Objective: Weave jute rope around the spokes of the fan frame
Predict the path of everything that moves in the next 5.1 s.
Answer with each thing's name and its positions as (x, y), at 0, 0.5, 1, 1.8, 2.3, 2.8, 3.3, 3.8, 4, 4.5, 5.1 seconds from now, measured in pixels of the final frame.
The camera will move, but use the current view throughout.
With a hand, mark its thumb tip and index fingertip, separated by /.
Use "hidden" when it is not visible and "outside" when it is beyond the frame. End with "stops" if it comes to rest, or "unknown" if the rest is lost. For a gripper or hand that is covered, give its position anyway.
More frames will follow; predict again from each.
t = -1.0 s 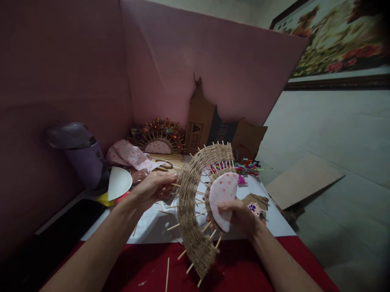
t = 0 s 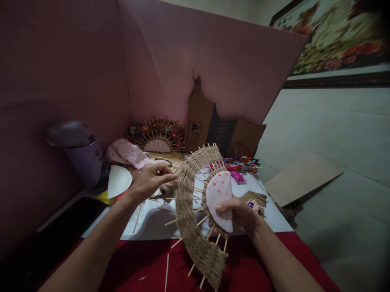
woven semicircular fan frame with pink center: (203, 208) (202, 212) (201, 212) (201, 212) (201, 213) (201, 212) (200, 212) (199, 211) (198, 211) stops
left hand: (176, 177)/(172, 178) (172, 186)/(165, 189) (176, 186)/(165, 190) (173, 173)/(162, 183) (175, 176)/(170, 182) (175, 175)/(170, 176) (177, 167)/(172, 170) (176, 165)/(167, 171) (173, 168)/(170, 175) (176, 168)/(167, 172) (180, 161)/(166, 173)
right hand: (219, 210)/(210, 209) (221, 216)/(212, 215) (220, 218)/(212, 219) (219, 221)/(212, 221) (219, 220)/(211, 221) (219, 221)/(212, 221) (218, 219)/(210, 220) (220, 225)/(211, 221) (221, 228)/(212, 223) (222, 231)/(212, 225) (218, 228)/(210, 225)

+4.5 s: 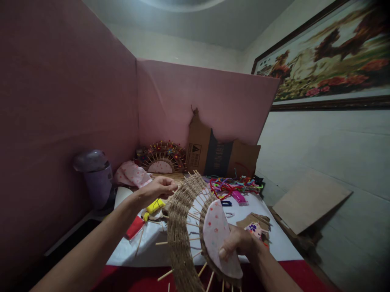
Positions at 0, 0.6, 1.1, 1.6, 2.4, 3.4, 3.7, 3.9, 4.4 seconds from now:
left hand: (178, 189)/(170, 193) (182, 183)/(170, 193) (181, 190)/(176, 195) (182, 181)/(181, 181) (184, 177)/(178, 182) (191, 171)/(178, 177) (192, 177)/(184, 180) (188, 181)/(184, 181) (181, 183)/(182, 186)
right hand: (223, 255)/(214, 249) (219, 251)/(212, 248) (219, 248)/(216, 248) (218, 249)/(214, 247) (225, 257)/(215, 249) (223, 261)/(212, 252) (222, 260)/(213, 253) (220, 263)/(212, 254) (219, 264)/(212, 255)

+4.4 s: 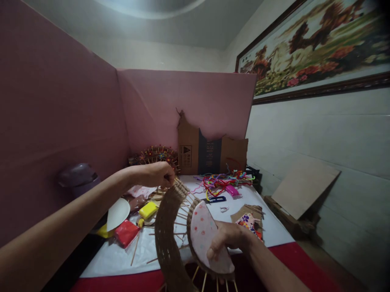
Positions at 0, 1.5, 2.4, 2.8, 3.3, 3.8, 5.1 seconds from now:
left hand: (168, 186)/(170, 189) (177, 175)/(167, 182) (176, 178)/(172, 180) (173, 182)/(172, 183) (169, 185)/(172, 188) (174, 181)/(176, 185) (172, 188)/(172, 187)
right hand: (211, 259)/(205, 252) (218, 276)/(206, 262) (215, 264)/(203, 255) (214, 269)/(201, 257) (216, 271)/(202, 257) (215, 271)/(204, 260) (209, 265)/(193, 247)

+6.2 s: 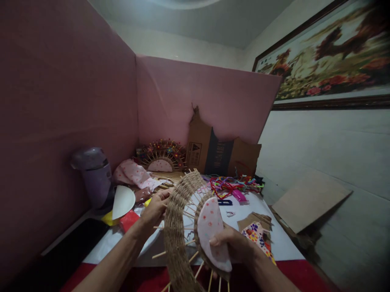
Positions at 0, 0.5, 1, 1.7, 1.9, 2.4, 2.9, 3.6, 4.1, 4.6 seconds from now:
woven semicircular fan frame with pink center: (194, 230) (206, 221) (219, 212) (227, 213) (227, 213) (233, 210) (235, 208) (242, 202) (245, 203) (252, 197)
spool of jute rope: hidden (170, 211) (170, 211) (184, 202) (183, 200) (179, 196) (177, 191) (183, 187) (181, 173) (180, 173)
left hand: (180, 200)/(178, 201) (179, 198)/(176, 205) (185, 208)/(187, 212) (173, 218)/(183, 202) (171, 213)/(181, 200) (173, 206)/(178, 197) (175, 200)/(173, 191) (176, 190)/(174, 184) (176, 170)/(175, 169) (183, 164)/(182, 166)
right hand: (214, 246)/(202, 242) (220, 223)/(212, 227) (230, 213)/(220, 214) (237, 208)/(229, 202) (236, 208)/(227, 203) (243, 205)/(233, 196) (245, 204)/(236, 199) (255, 203)/(247, 193) (256, 201)/(247, 195) (262, 196)/(256, 189)

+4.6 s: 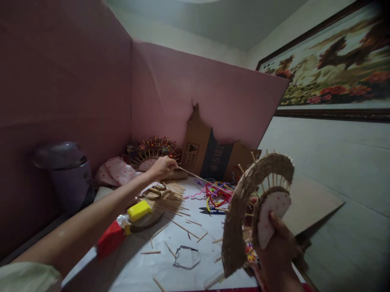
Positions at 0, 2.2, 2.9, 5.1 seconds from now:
woven semicircular fan frame with pink center: (254, 213) (192, 244) (204, 235) (184, 273)
right hand: (267, 213)/(260, 203) (213, 252)/(201, 250) (222, 231)/(208, 225) (213, 285)/(199, 267)

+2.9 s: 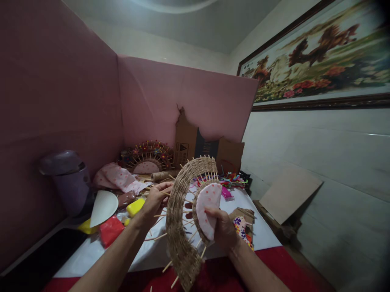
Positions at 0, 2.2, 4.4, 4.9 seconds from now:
woven semicircular fan frame with pink center: (192, 215) (176, 242) hidden hidden
left hand: (178, 188)/(178, 188) (163, 199)/(162, 194) (170, 204)/(165, 205) (179, 200)/(184, 201)
right hand: (206, 210)/(196, 207) (197, 246)/(188, 237) unknown

